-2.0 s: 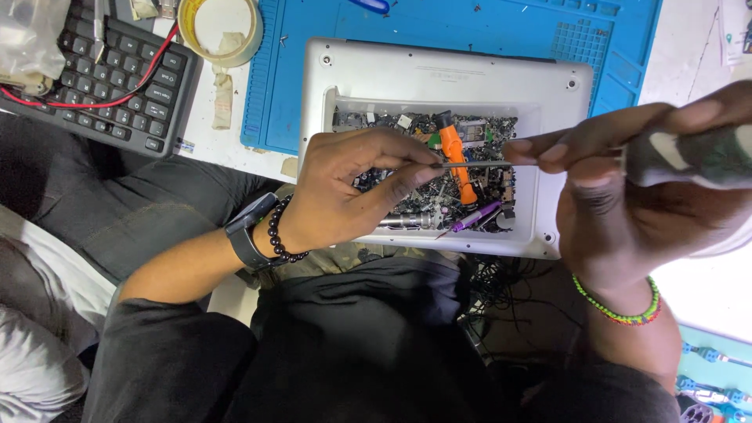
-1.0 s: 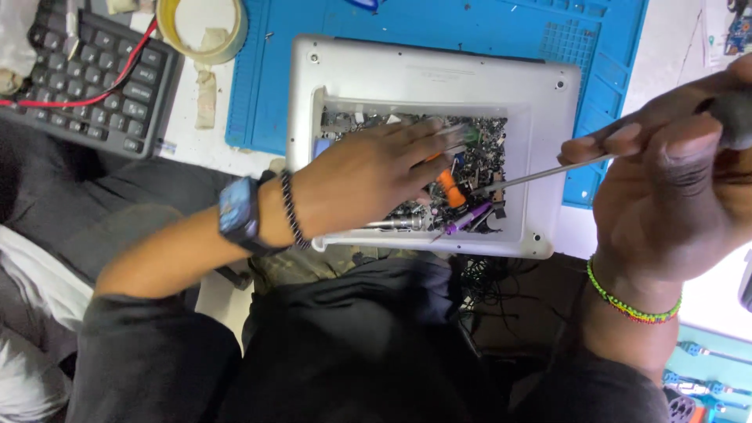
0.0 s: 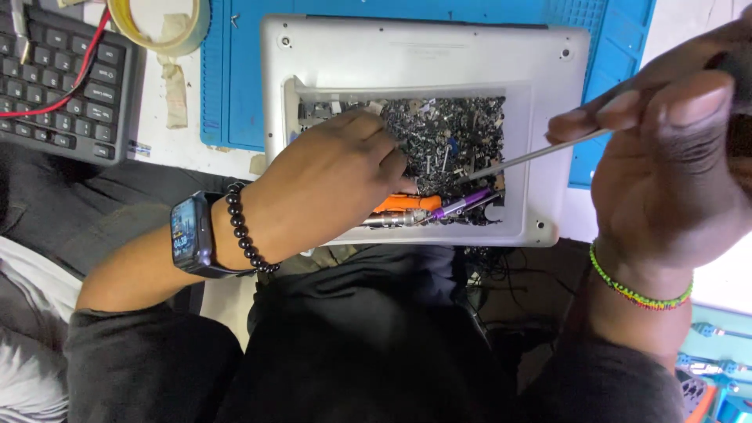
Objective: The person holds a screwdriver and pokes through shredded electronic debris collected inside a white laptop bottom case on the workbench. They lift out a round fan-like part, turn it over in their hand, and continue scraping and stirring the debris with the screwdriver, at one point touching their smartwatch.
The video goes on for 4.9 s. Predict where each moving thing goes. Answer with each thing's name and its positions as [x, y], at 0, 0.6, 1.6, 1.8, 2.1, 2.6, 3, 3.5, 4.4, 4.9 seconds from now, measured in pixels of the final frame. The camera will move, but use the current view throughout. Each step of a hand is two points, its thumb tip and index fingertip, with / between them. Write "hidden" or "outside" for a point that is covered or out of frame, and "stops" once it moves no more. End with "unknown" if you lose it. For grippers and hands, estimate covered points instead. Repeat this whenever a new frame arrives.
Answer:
large screwdriver with striped grey handle: [640, 122] [643, 136] [655, 140] [671, 151] [670, 158] [668, 175] [684, 180] [705, 168] [666, 193] [653, 135]
left hand: [408, 184]/[375, 170] [372, 156]/[428, 139] [383, 133]/[405, 136] [371, 129]/[395, 132] [374, 126]/[386, 136] [374, 119]/[392, 128] [397, 120]/[411, 120] [439, 177]/[442, 164] [420, 193]/[432, 177] [419, 164]/[427, 149]
right hand: [702, 95]/[668, 111] [705, 116]/[676, 117] [691, 108]/[680, 92] [721, 120]/[705, 98] [739, 128]/[728, 102] [743, 149]/[743, 106] [716, 173]/[729, 115] [724, 174]/outside [660, 211]/[746, 138] [602, 102]/outside

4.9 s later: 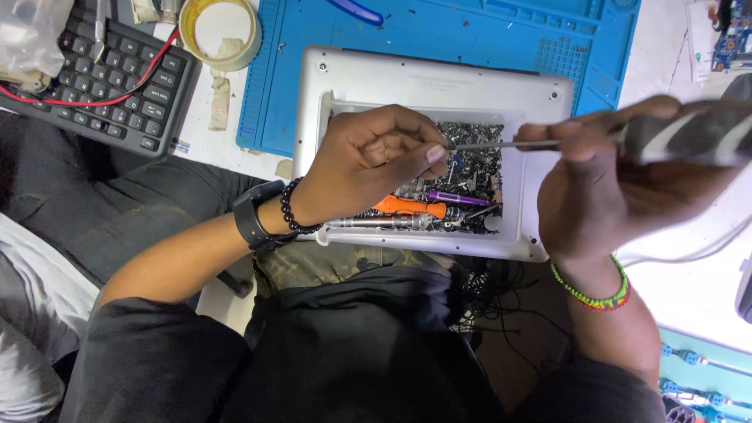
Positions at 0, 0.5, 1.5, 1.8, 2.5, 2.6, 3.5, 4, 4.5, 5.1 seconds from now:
large screwdriver with striped grey handle: [617, 141] [667, 100] [678, 112] [650, 122] outside outside [555, 20] [553, 21] [550, 26] [550, 32]
left hand: [435, 157]/[442, 147] [431, 156]/[424, 142] [475, 152]/[477, 134] [485, 162]/[486, 129] [392, 7]/outside [383, 3]/outside [388, 19]/[395, 13] stops
right hand: [579, 119]/[710, 105] [713, 82]/[730, 53] [678, 99]/[730, 69] [617, 101]/[685, 101] outside outside [536, 8]/[565, 7] [535, 9]/[564, 6] [528, 14]/[559, 15] [524, 22]/[555, 22]

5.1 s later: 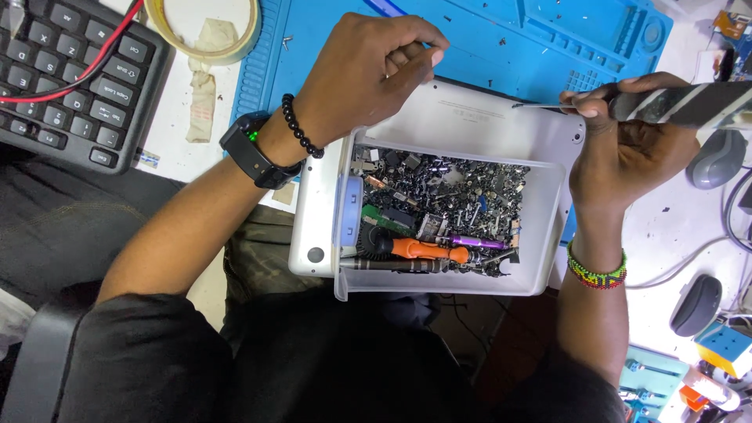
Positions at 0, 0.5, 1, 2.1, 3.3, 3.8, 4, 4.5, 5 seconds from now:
large screwdriver with striped grey handle: [617, 106] [618, 104] [613, 90] [742, 153] [730, 180] [716, 177] [726, 189] [734, 193] [741, 199]
left hand: [441, 57]/[445, 49] [439, 57]/[445, 49] [440, 63]/[446, 54] [551, 142]/[561, 140] [470, 294]/[489, 217] [445, 289]/[420, 236] [481, 256]/[439, 246] [416, 226]/[459, 208] [398, 230]/[410, 232]
right hand: [589, 86]/[624, 97] [592, 86]/[621, 94] [583, 77]/[617, 78] [694, 137]/[746, 133] [686, 153]/[741, 179] [681, 146]/[746, 170] [696, 157]/[748, 179] [691, 156]/outside [690, 158]/outside

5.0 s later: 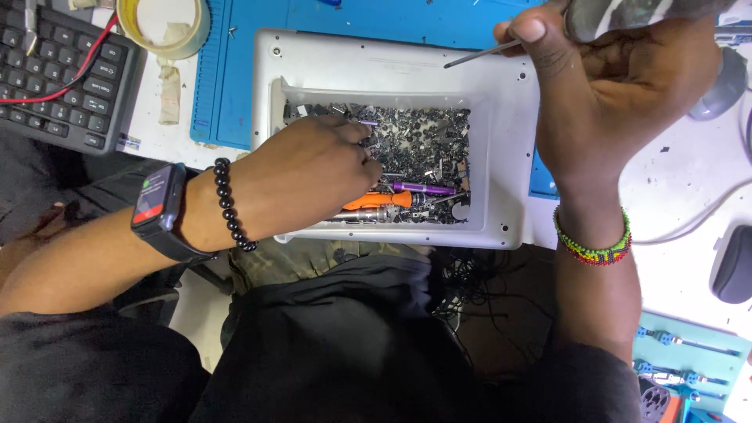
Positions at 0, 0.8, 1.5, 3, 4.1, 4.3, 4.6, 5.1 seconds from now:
large screwdriver with striped grey handle: [569, 24] [576, 31] [566, 27] [560, 33] [564, 36] [557, 33] [556, 34] [545, 39]
left hand: [338, 170]/[350, 172] [336, 158]/[363, 165] [356, 130]/[377, 142] [359, 136]/[393, 118] [376, 126]/[372, 136] [373, 126]/[372, 137] [392, 125]/[379, 131] [383, 123]/[389, 128]
right hand: outside [519, 6]/[597, 39] [521, 1]/[595, 8] [503, 15]/[536, 46] [510, 10]/[552, 68] [506, 6]/[543, 64] [511, 12]/[579, 61] [500, 17]/[564, 67]

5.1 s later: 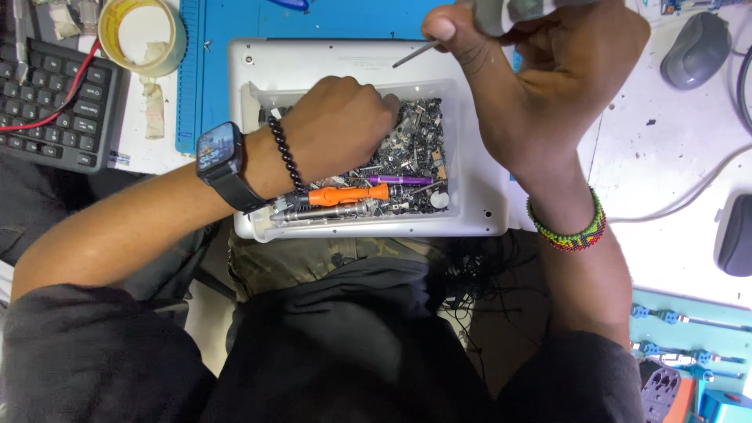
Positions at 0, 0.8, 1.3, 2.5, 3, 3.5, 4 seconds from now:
large screwdriver with striped grey handle: [479, 19] [521, 61] [540, 156] [637, 19] outside outside outside
left hand: [358, 121]/[365, 125] [326, 85]/[343, 66] [314, 84]/[336, 85] [364, 150]/[355, 5] outside [326, 7]/outside [323, 3]/outside
right hand: [433, 2]/[502, 44] [460, 44]/[511, 36] [574, 149]/[578, 125] outside/[674, 12] outside outside outside

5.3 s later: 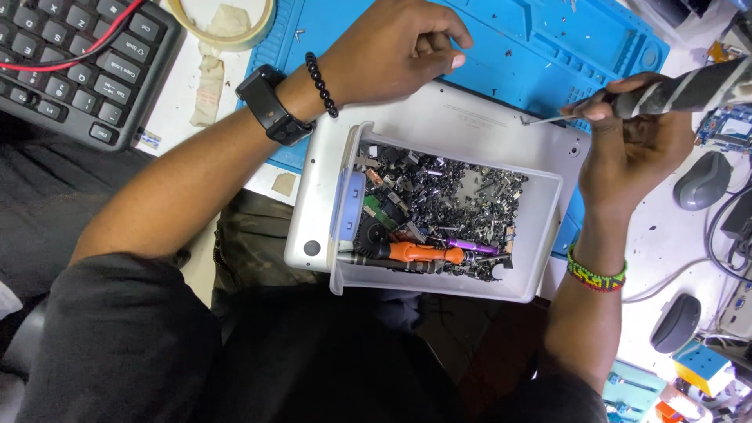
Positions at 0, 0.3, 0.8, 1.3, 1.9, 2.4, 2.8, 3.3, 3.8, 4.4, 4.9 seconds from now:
large screwdriver with striped grey handle: [623, 103] [639, 112] [605, 152] [619, 144] [619, 148] [611, 154] [601, 151] [580, 155] [662, 120] [643, 99] [637, 100]
left hand: [464, 57]/[466, 49] [471, 74]/[471, 59] [480, 122]/[495, 109] [479, 112]/[492, 103] [484, 113]/[485, 106] [478, 121]/[479, 113] [476, 121]/[472, 116] [461, 135]/[470, 127] [485, 118]/[508, 79] [484, 102]/[507, 71] [484, 102]/[500, 76]
right hand: [597, 93]/[616, 96] [620, 101]/[641, 99] [579, 127]/[619, 137] [598, 121]/[639, 130] [599, 124]/[636, 133] [583, 132]/[624, 134] [563, 124]/[609, 135] [530, 140]/[599, 151] [637, 100]/[673, 110] [630, 80]/[651, 89] [626, 81]/[650, 88]

